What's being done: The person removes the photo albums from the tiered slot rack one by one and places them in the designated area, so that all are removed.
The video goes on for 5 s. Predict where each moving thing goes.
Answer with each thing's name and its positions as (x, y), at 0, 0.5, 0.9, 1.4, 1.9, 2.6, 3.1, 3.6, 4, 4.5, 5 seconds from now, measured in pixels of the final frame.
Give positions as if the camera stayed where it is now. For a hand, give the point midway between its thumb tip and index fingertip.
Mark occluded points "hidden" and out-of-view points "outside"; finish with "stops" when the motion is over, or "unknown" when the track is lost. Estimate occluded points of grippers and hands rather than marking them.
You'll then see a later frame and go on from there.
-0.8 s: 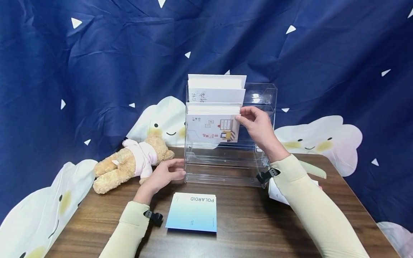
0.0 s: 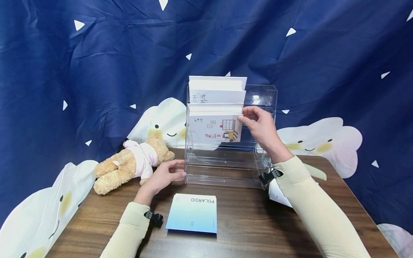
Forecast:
white photo album with room illustration: (214, 127) (214, 127) (215, 126) (215, 126) (218, 125) (225, 125) (229, 128) (236, 140) (239, 148) (239, 168) (245, 180)
right hand: (244, 114) (244, 114) (244, 114) (245, 114) (248, 113) (255, 114) (262, 119) (269, 131) (274, 140) (274, 158) (280, 171)

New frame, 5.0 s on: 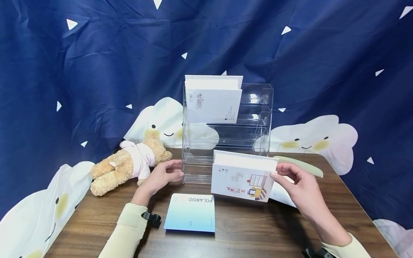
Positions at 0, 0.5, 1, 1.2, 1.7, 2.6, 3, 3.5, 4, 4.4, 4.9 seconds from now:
white photo album with room illustration: (243, 179) (248, 196) (251, 212) (252, 217) (250, 226) (249, 227) stops
right hand: (277, 170) (283, 186) (286, 201) (288, 206) (286, 212) (283, 209) (280, 205) (276, 205) stops

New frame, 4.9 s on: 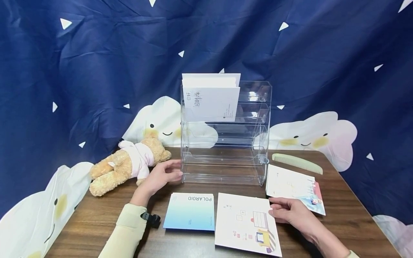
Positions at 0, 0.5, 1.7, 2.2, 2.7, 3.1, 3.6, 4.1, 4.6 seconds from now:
right hand: (275, 205) (273, 205) (272, 206) (273, 205) (274, 184) (269, 156) (266, 112) (250, 86) (240, 86)

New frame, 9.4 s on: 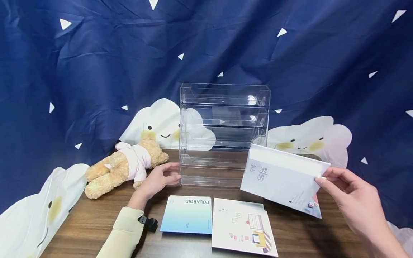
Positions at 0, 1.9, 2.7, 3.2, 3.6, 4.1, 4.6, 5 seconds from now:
white photo album with Chinese title: (283, 181) hidden (329, 244) (325, 243) (322, 242) (318, 241) (314, 240) (312, 239)

